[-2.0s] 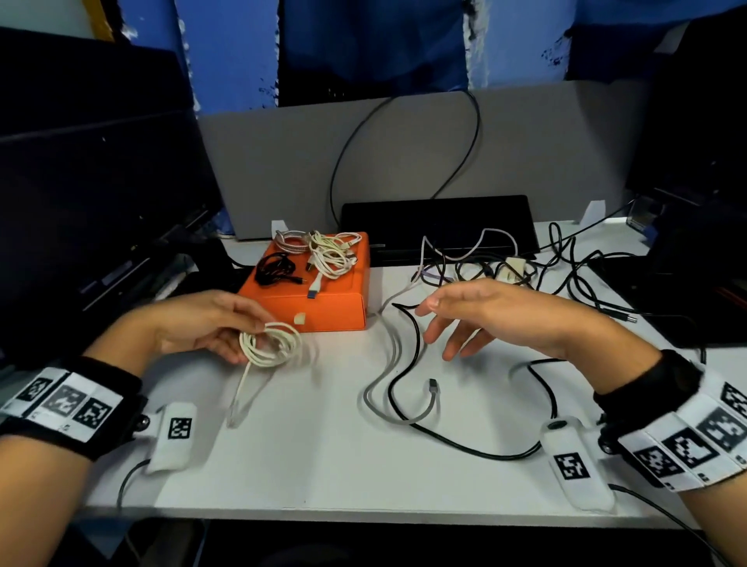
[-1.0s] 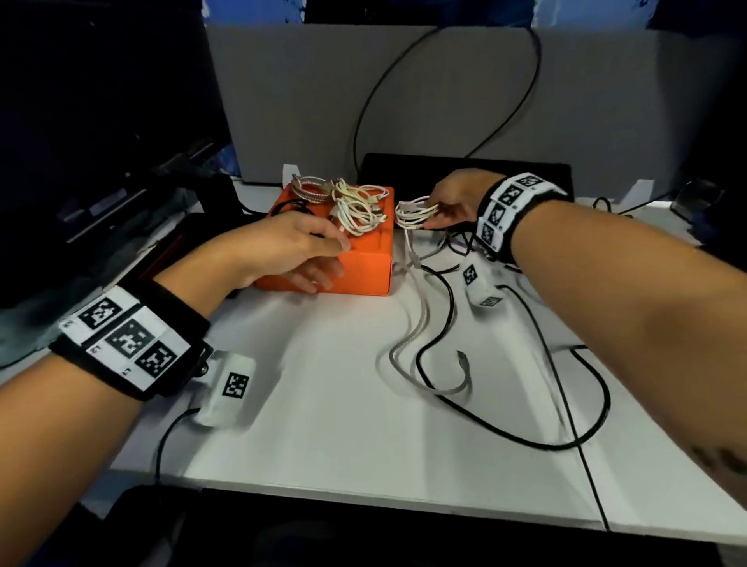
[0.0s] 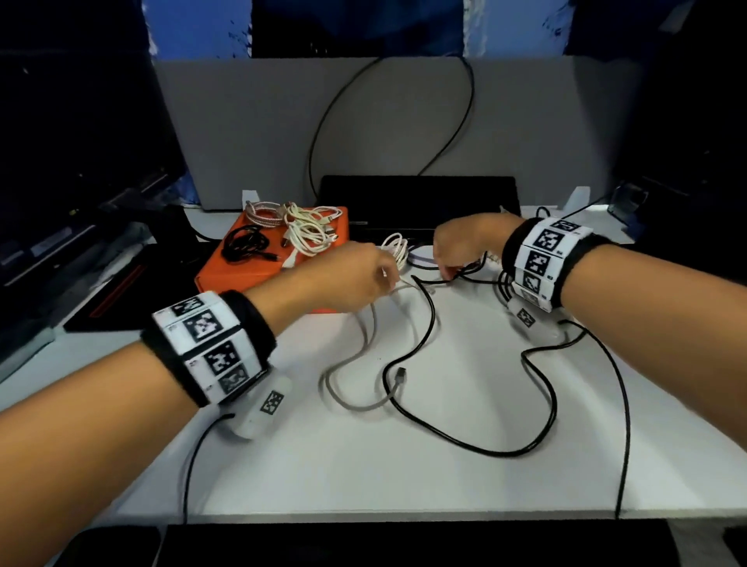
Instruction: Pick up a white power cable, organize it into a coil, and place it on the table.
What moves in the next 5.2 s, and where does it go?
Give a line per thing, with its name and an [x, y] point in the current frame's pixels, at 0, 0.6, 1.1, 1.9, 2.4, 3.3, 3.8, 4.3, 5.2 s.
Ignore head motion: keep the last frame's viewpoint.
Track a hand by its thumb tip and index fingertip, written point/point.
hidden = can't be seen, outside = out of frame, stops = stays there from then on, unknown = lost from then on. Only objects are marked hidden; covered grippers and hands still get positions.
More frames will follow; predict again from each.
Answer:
white power cable with plug adapter: [370, 327] [372, 314] [374, 340] [426, 372] [448, 353] [506, 143] [488, 115] [482, 132] [457, 90]
thick glossy black cable: [473, 447] [473, 447] [471, 451] [510, 509] [477, 445] [470, 358] [526, 468] stops
left hand: [387, 280]/[395, 285] [403, 273]/[394, 248] [388, 275]/[388, 273] [437, 335]/[436, 315] [432, 306]/[432, 309] [441, 223]/[432, 229] [507, 130]/[513, 128] [465, 134]/[471, 169] [322, 150]/[335, 185]
right hand: [452, 277]/[457, 276] [461, 262]/[461, 273] [455, 271]/[450, 281] [487, 308]/[479, 305] [515, 198]/[494, 212] outside [547, 11]/[537, 39] [509, 107]/[527, 82] [626, 145]/[638, 125]

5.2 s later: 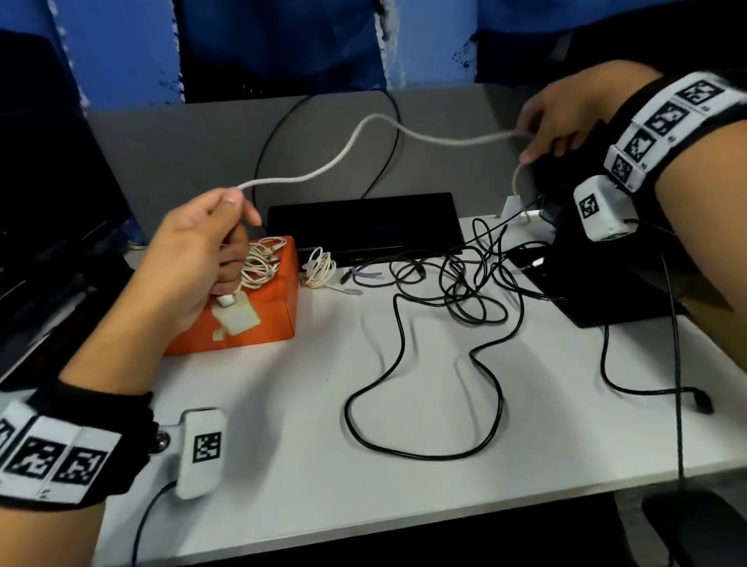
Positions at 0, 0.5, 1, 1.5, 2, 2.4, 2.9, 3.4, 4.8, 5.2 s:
white power cable with plug adapter: [362, 129] [371, 188] [330, 227] [281, 272] [316, 298] [333, 264] [323, 255] [318, 292] [261, 248] [324, 283]
left hand: [237, 194]/[253, 224] [317, 213]/[328, 251] [301, 215]/[297, 263] [276, 207]/[294, 193] [319, 278]/[318, 327] [322, 259]/[337, 286] [301, 236]/[307, 270] [326, 260]/[348, 255] [250, 198]/[270, 190] [331, 255]/[350, 322]
right hand: [524, 163]/[533, 144] [400, 148]/[438, 91] [366, 234]/[363, 237] [327, 335]/[332, 334] [319, 284]/[327, 292] [363, 225]/[360, 245] [365, 212]/[374, 251] [333, 331]/[357, 350] [324, 320]/[330, 326] [347, 256]/[346, 259]

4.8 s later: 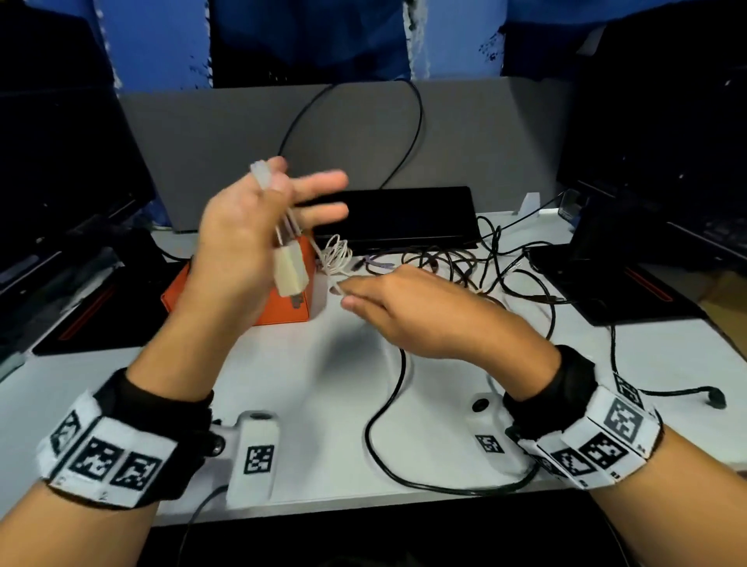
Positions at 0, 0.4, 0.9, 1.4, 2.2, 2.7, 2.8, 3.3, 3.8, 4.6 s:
white power cable with plug adapter: [286, 228] [345, 263] [355, 263] [290, 215] [355, 255] [361, 245] [362, 242] [356, 232] [378, 224] [370, 224]
left hand: [279, 178]/[297, 173] [354, 236]/[369, 301] [342, 225]/[351, 254] [271, 169]/[315, 167] [335, 206]/[347, 252] [344, 195]/[369, 235] [346, 195]/[367, 233] [332, 197]/[345, 239] [314, 274]/[332, 263] [367, 218]/[347, 202]
right hand: [343, 300]/[347, 308] [369, 239]/[367, 242] [372, 225]/[380, 253] [347, 281]/[355, 299] [377, 184]/[346, 238] [384, 192]/[357, 234] [384, 188]/[359, 237] [379, 195]/[358, 225] [397, 191]/[398, 230] [391, 194]/[365, 215]

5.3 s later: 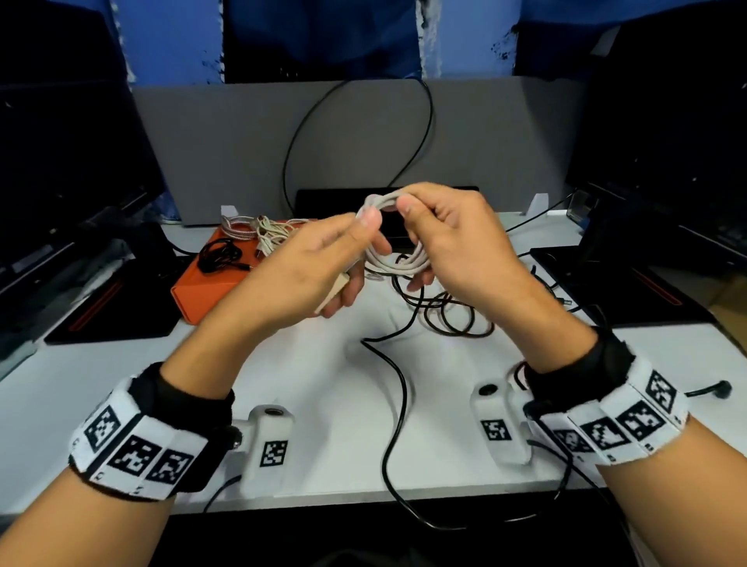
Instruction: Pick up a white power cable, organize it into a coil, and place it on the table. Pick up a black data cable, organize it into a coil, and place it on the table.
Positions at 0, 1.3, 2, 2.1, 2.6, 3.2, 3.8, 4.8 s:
white power cable with plug adapter: [391, 236] [367, 240] [362, 244] [368, 247] [372, 243] [362, 250] [336, 281] [335, 268]
dark braided data cable: [455, 313] [455, 313] [455, 313] [455, 313] [455, 313] [455, 313] [455, 313] [488, 275]
thick glossy black cable: [449, 527] [449, 527] [449, 527] [449, 527] [449, 527] [449, 527] [449, 527] [492, 460]
left hand: [382, 218]/[387, 249] [343, 214]/[358, 201] [343, 220]/[359, 225] [353, 237]/[359, 244] [355, 235]/[355, 246] [350, 239]/[335, 271] [324, 273]/[321, 285] [413, 316]/[412, 320]
right hand: [404, 200]/[380, 213] [400, 186]/[381, 250] [374, 267]/[358, 271] [389, 266]/[371, 268] [396, 244]/[384, 257] [360, 268]/[356, 289] [343, 287]/[342, 299] [495, 264]/[481, 268]

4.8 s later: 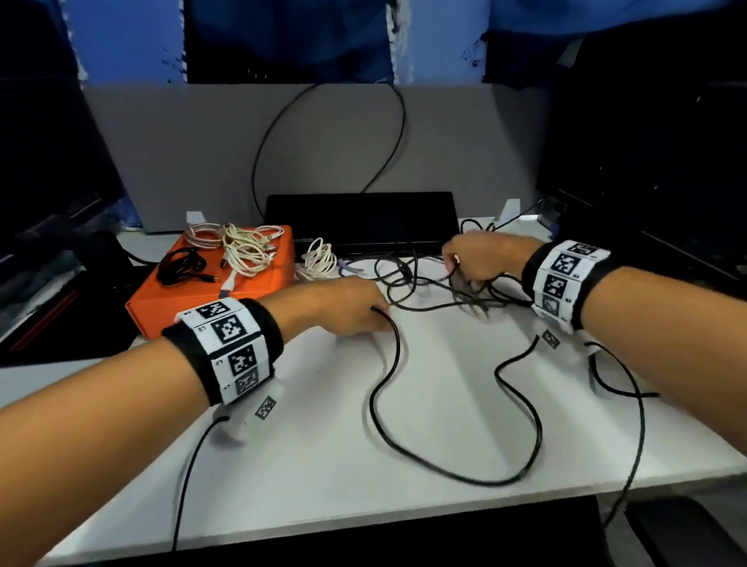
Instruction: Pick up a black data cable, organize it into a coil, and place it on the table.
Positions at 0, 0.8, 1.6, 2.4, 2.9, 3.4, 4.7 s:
dark braided data cable: [461, 284] [495, 218] [473, 287] [472, 209] [476, 226] [475, 196] [400, 38]
thick glossy black cable: [467, 479] [453, 418] [431, 433] stops
left hand: [388, 326]/[387, 330] [390, 298]/[397, 305] [397, 305]/[398, 279] [404, 307]/[406, 279] [405, 285]/[402, 268] [437, 283]/[421, 284] [194, 39]/[219, 26]
right hand: [469, 270]/[456, 275] [521, 100]/[511, 108] [492, 159]/[470, 172] [498, 138]/[485, 142] [509, 152]/[518, 160] [494, 38]/[495, 69] [544, 28]/[582, 35]

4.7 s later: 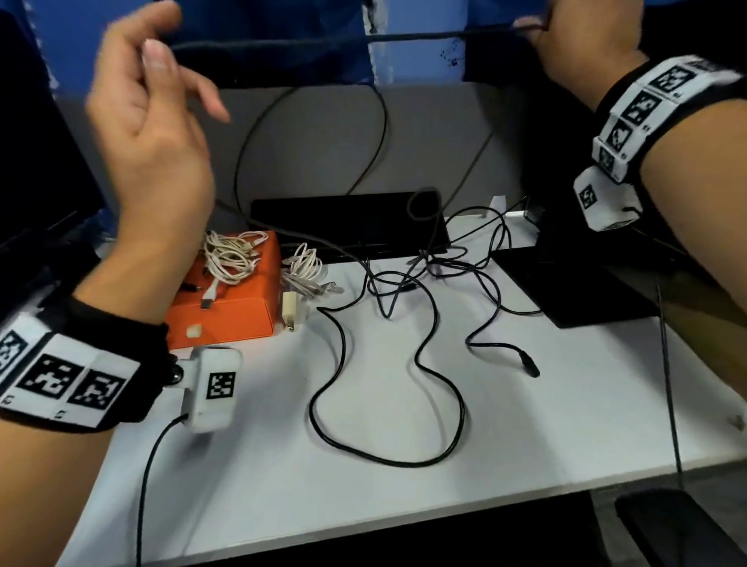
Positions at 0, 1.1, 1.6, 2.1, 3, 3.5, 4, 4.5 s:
dark braided data cable: [362, 39] [285, 165] [252, 88] [299, 150] [378, 178] [429, 221] [441, 161] [380, 174]
left hand: [152, 45]/[180, 31] [239, 73]/[273, 107] [123, 53]/[172, 83] [272, 75]/[300, 113] [330, 168]/[341, 193] [363, 239]/[403, 205] [424, 153]/[430, 183] [325, 122]/[351, 173]
right hand: [517, 25]/[556, 32] [393, 213]/[384, 224] [499, 80]/[498, 104] [380, 80]/[387, 110] outside/[449, 26] [462, 123]/[445, 126] [476, 39]/[468, 47] [398, 115]/[382, 105]

